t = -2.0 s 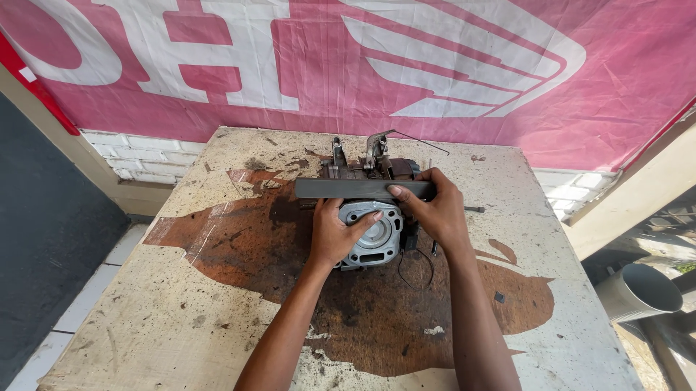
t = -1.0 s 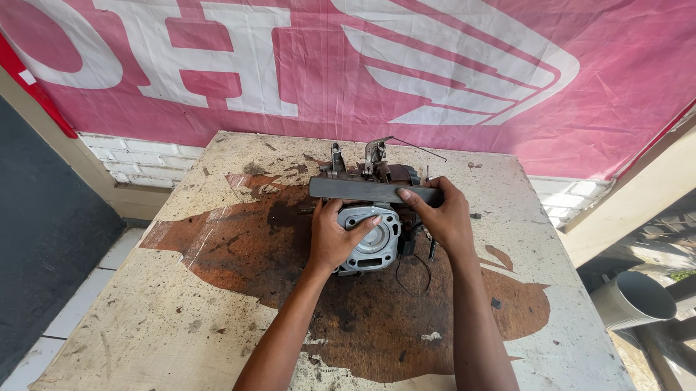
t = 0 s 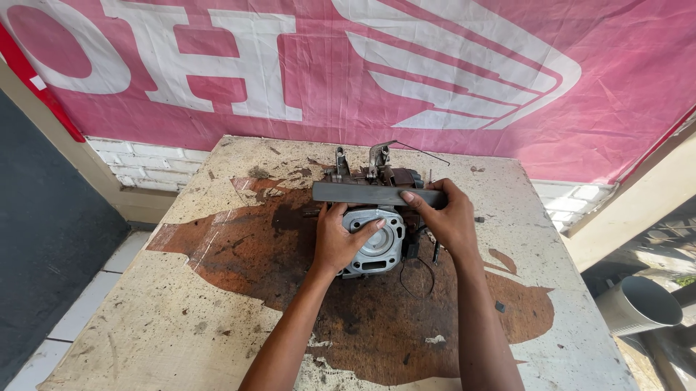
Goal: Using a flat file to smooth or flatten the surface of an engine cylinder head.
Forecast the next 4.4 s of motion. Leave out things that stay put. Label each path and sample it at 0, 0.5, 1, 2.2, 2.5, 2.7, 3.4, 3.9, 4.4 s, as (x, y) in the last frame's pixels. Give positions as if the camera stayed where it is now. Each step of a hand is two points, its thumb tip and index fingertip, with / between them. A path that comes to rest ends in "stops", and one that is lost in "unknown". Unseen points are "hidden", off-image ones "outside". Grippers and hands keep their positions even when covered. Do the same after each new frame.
flat dark gray file: (380, 195) (391, 195) (379, 192) (363, 195) (383, 190) (365, 196) (373, 190) (368, 198) (379, 195)
right hand: (405, 197)/(425, 194) (410, 197)/(433, 196) (402, 193)/(427, 193) (387, 199)/(411, 195) (408, 194)/(429, 195) (387, 199)/(410, 196) (396, 194)/(417, 194) (389, 198)/(413, 195) (403, 196)/(426, 193)

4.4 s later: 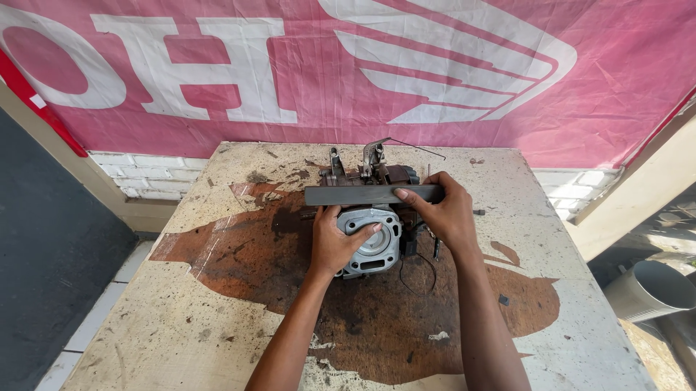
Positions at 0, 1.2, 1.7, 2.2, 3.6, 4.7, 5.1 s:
flat dark gray file: (374, 194) (384, 194) (374, 194) (358, 202) (379, 197) (373, 198) (371, 197)
right hand: (397, 194)/(422, 190) (404, 195)/(427, 190) (400, 196)/(422, 191) (382, 202)/(405, 194) (402, 196)/(423, 191) (393, 198)/(416, 192) (396, 196)/(417, 192)

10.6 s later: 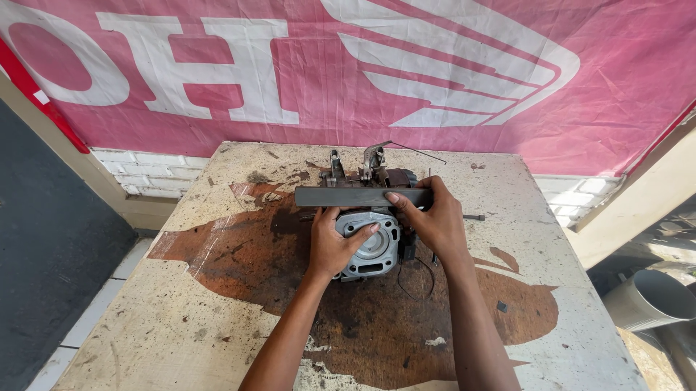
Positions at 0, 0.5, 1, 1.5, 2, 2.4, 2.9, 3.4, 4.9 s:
flat dark gray file: (364, 198) (366, 198) (375, 195) (382, 193) (368, 201) (371, 205) (354, 205) (371, 200) (357, 206)
right hand: (385, 197)/(410, 193) (387, 197)/(414, 189) (401, 198)/(426, 193) (407, 194)/(424, 195) (393, 199)/(408, 202) (398, 203)/(414, 205) (382, 207)/(401, 205) (398, 200)/(415, 202) (382, 207)/(400, 201)

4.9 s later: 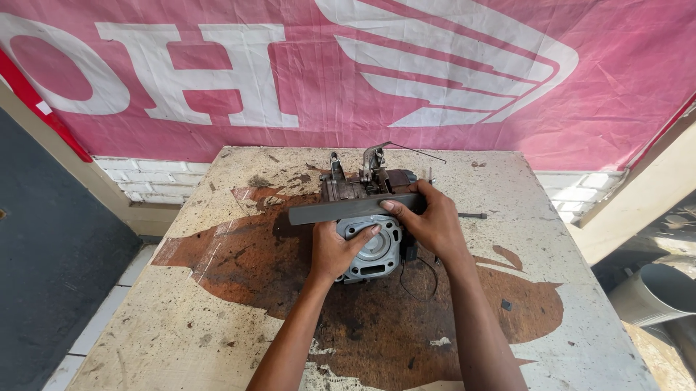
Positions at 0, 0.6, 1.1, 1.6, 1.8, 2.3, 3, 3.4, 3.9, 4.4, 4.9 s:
flat dark gray file: (358, 207) (362, 207) (356, 211) (373, 205) (356, 208) (363, 204) (357, 204) (357, 206) (368, 203) (378, 202) (373, 199)
right hand: (383, 208)/(401, 202) (386, 207)/(405, 202) (382, 208)/(400, 200) (397, 200)/(413, 194) (382, 204)/(402, 196) (388, 202)/(406, 194) (385, 202)/(401, 200) (386, 204)/(402, 206) (395, 202)/(409, 204) (401, 201)/(417, 201) (400, 200)/(416, 201)

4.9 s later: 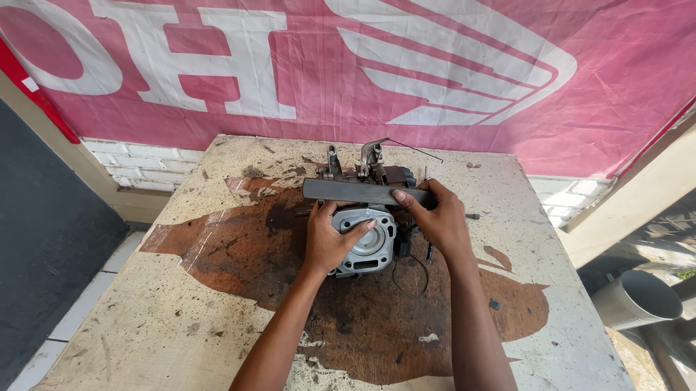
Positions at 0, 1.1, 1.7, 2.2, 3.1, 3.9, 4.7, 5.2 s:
flat dark gray file: (370, 193) (370, 201) (357, 198) (366, 200) (372, 197) (396, 172) (404, 166) (385, 175)
left hand: (372, 224)/(355, 204) (370, 224)/(351, 196) (371, 224)/(354, 195) (369, 224)/(353, 197) (371, 224)/(354, 194) (374, 225)/(357, 207) (379, 210)/(364, 203) (376, 206)/(369, 201)
right hand: (396, 195)/(412, 197) (394, 200)/(412, 198) (382, 202)/(401, 201) (391, 200)/(406, 200) (397, 197)/(415, 195) (433, 175)/(436, 189) (443, 174)/(444, 192) (423, 178)/(426, 196)

